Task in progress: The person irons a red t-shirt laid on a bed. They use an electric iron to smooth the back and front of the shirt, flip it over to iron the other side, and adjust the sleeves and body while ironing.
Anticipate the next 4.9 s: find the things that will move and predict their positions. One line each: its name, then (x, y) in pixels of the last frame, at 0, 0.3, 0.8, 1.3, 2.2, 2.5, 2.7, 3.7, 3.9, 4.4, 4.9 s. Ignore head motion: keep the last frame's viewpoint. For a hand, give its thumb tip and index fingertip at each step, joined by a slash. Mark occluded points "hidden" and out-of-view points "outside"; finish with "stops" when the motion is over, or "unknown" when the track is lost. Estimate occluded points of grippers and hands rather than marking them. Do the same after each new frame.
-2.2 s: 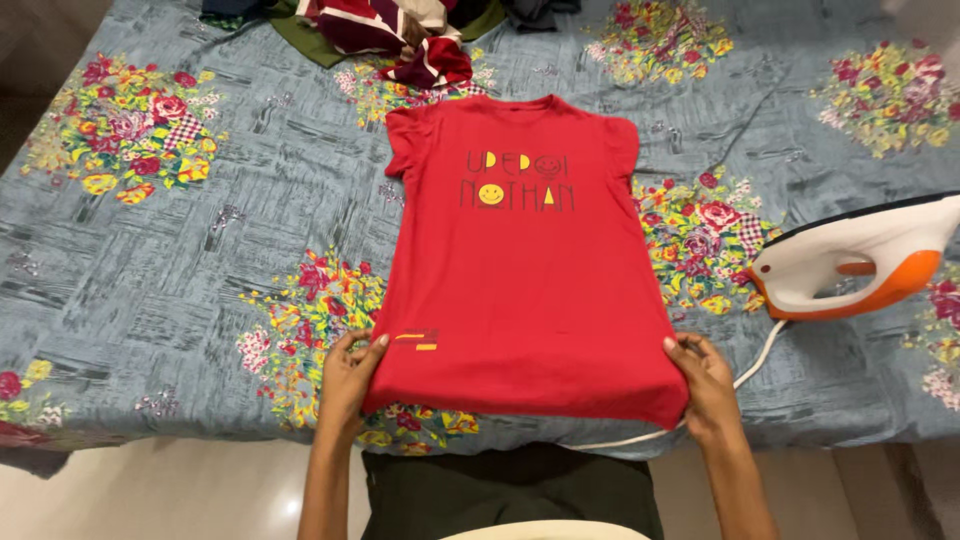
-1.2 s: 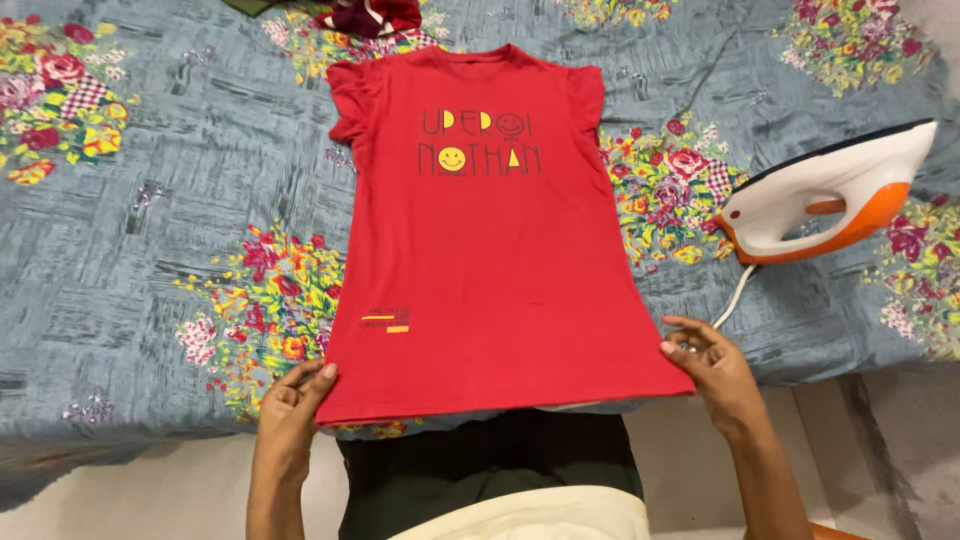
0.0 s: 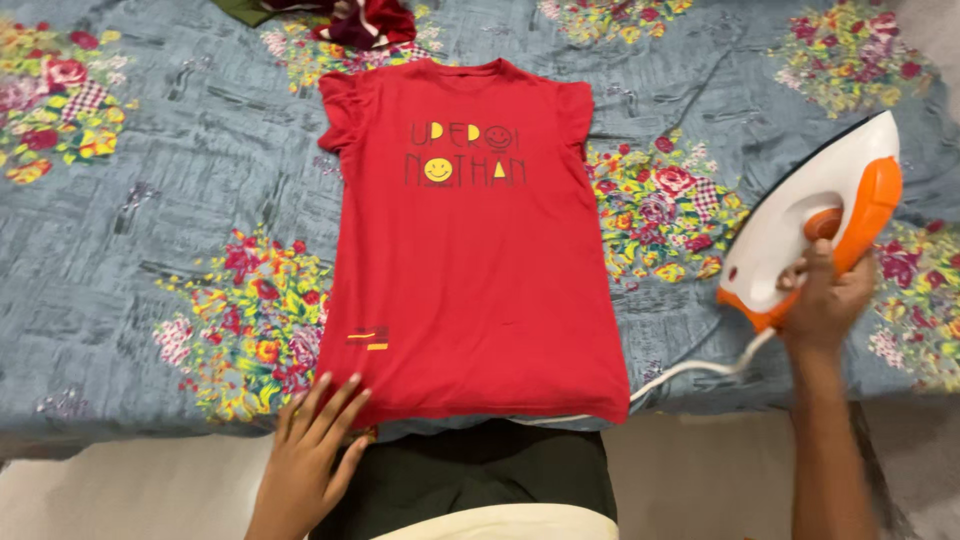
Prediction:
white and orange electric iron: (813, 225) (604, 310) (423, 329) (521, 371) (546, 295) (614, 293) (529, 282) (510, 237) (485, 223) (553, 177) (577, 378)
left hand: (363, 442)/(362, 391) (376, 385)/(347, 333) (360, 389)/(329, 346) (336, 391)/(322, 348) (397, 320)/(382, 280) (400, 320)/(379, 285) (410, 258)/(392, 226) (419, 208)/(404, 181) stops
right hand: (821, 245)/(824, 243) (634, 326)/(637, 298) (400, 308)/(435, 297) (516, 356)/(545, 340) (531, 259)/(554, 253) (603, 264)/(629, 269) (517, 258)/(549, 245) (497, 208)/(518, 204) (465, 185)/(488, 181) (550, 135)/(570, 133) (575, 355)/(593, 336)

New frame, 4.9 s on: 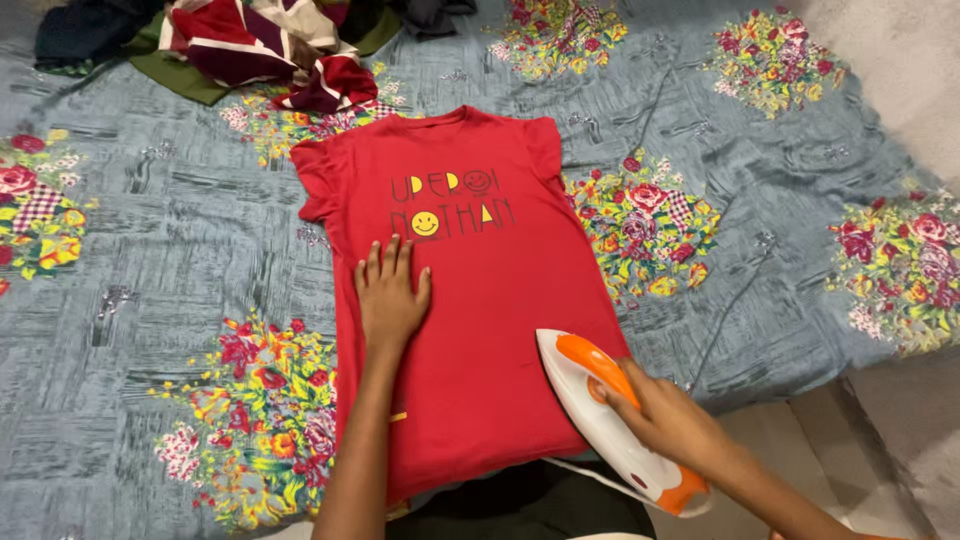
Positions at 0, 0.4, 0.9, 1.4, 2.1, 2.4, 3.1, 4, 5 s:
white and orange electric iron: (618, 417) (613, 362) (598, 453) (534, 406) (491, 361) (475, 359) (470, 356) (467, 354) (423, 312)
left hand: (425, 271)/(403, 243) (442, 270)/(419, 237) (463, 428)/(446, 387) (465, 427)/(453, 389) (457, 441)/(449, 409) (446, 443)/(437, 414) (432, 402)/(411, 363) (411, 393)/(391, 364) (403, 418)/(371, 381)
right hand: (609, 393)/(619, 370) (597, 333)/(605, 315) (585, 442)/(589, 402) (560, 430)/(550, 356) (503, 390)/(515, 332) (495, 395)/(507, 336) (489, 392)/(503, 338) (475, 383)/(495, 331) (433, 344)/(452, 299)

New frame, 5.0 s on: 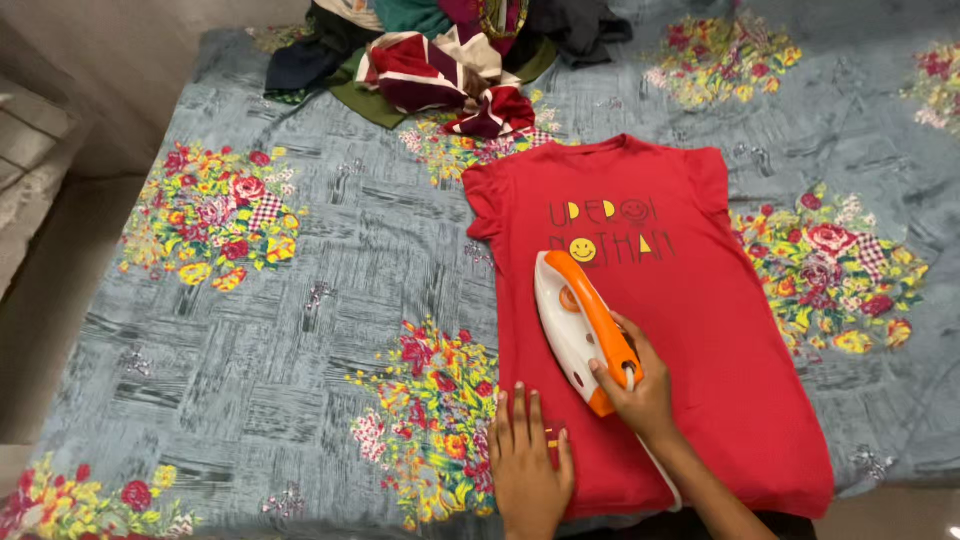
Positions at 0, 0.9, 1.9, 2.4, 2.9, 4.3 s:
white and orange electric iron: (585, 328) (683, 394) (674, 431) (814, 405) (673, 376) (659, 186)
left hand: (563, 432)/(532, 392) (545, 444)/(522, 406) (623, 496)/(606, 445) (596, 445)/(579, 412) (578, 408)/(554, 362) (558, 306)/(539, 273)
right hand: (595, 361)/(616, 317) (699, 437)/(725, 384) (700, 492)/(724, 435) (834, 439)/(870, 394) (701, 422)/(726, 366) (664, 209)/(690, 172)

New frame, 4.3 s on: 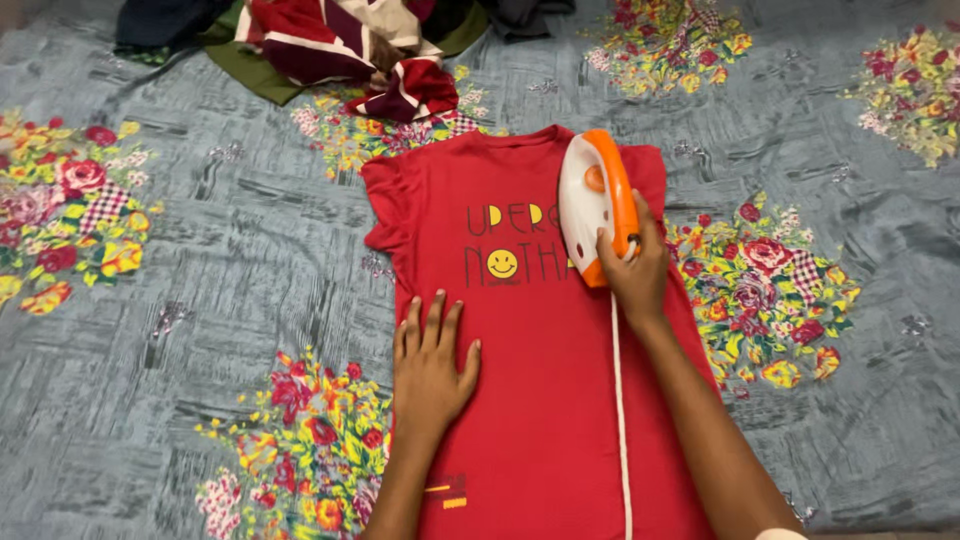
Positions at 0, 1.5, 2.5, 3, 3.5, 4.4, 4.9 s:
white and orange electric iron: (597, 207) (668, 377) (535, 522) (663, 507) (532, 529) (570, 510) (717, 460)
left hand: (473, 345)/(452, 304) (575, 493)/(553, 431) (438, 532)/(414, 494) (425, 536)/(381, 500) (425, 519)/(412, 475) (450, 516)/(427, 471) (463, 513)/(439, 468)
right hand: (600, 234)/(632, 194) (714, 424)/(726, 367) outside outside/(726, 506) outside/(584, 518) outside/(626, 507) (747, 515)/(787, 468)

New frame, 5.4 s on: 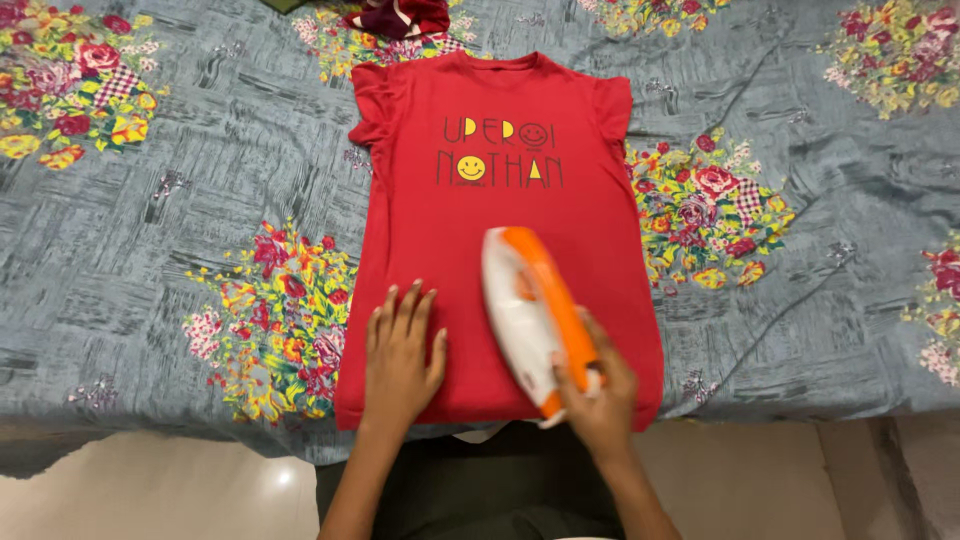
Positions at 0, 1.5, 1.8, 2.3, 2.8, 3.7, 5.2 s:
white and orange electric iron: (535, 321) (629, 220) (640, 212) (465, 295) (422, 230) (398, 204) (424, 247)
left hand: (442, 334)/(427, 294) (503, 288)/(494, 248) (495, 291)/(490, 253) (382, 291)/(356, 255) (364, 289)/(346, 250) (358, 312)/(350, 303) (349, 332)/(339, 311)
right hand: (559, 356)/(585, 312) (644, 249)/(673, 214) (650, 224)/(687, 189) (484, 326)/(503, 280) (438, 264)/(459, 210) (413, 235)/(430, 182) (442, 266)/(454, 215)

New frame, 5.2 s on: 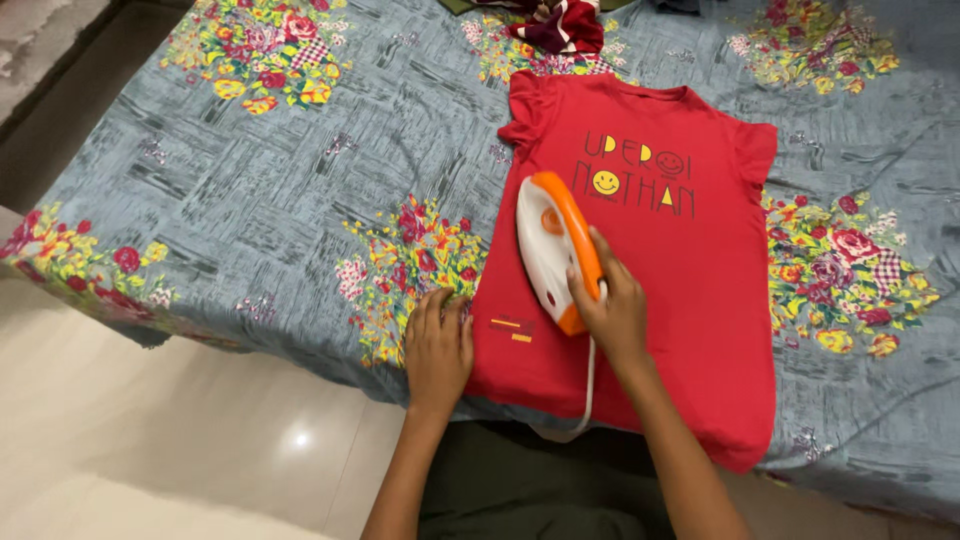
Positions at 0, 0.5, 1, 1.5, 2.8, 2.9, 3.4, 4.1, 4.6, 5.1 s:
white and orange electric iron: (558, 251) (534, 369) (514, 309) (558, 375) (678, 391) (699, 405) (694, 290) (721, 326) (717, 388) (760, 281)
left hand: (468, 317)/(462, 296) (464, 352)/(468, 318) (460, 348)/(457, 315) (462, 353)/(463, 316) (578, 371)/(576, 328) (578, 368)/(574, 328) (603, 342)/(595, 303) (611, 328)/(604, 286) (643, 309)/(626, 272) (682, 315)/(682, 272)
right hand: (570, 272)/(595, 225) (549, 417)/(573, 366) (522, 349)/(551, 301) (574, 423)/(598, 368) (694, 443)/(733, 393) (713, 461)/(754, 413) (695, 285)/(731, 235) (736, 298)/(758, 253) (735, 365)/(759, 312) (773, 251)/(802, 209)

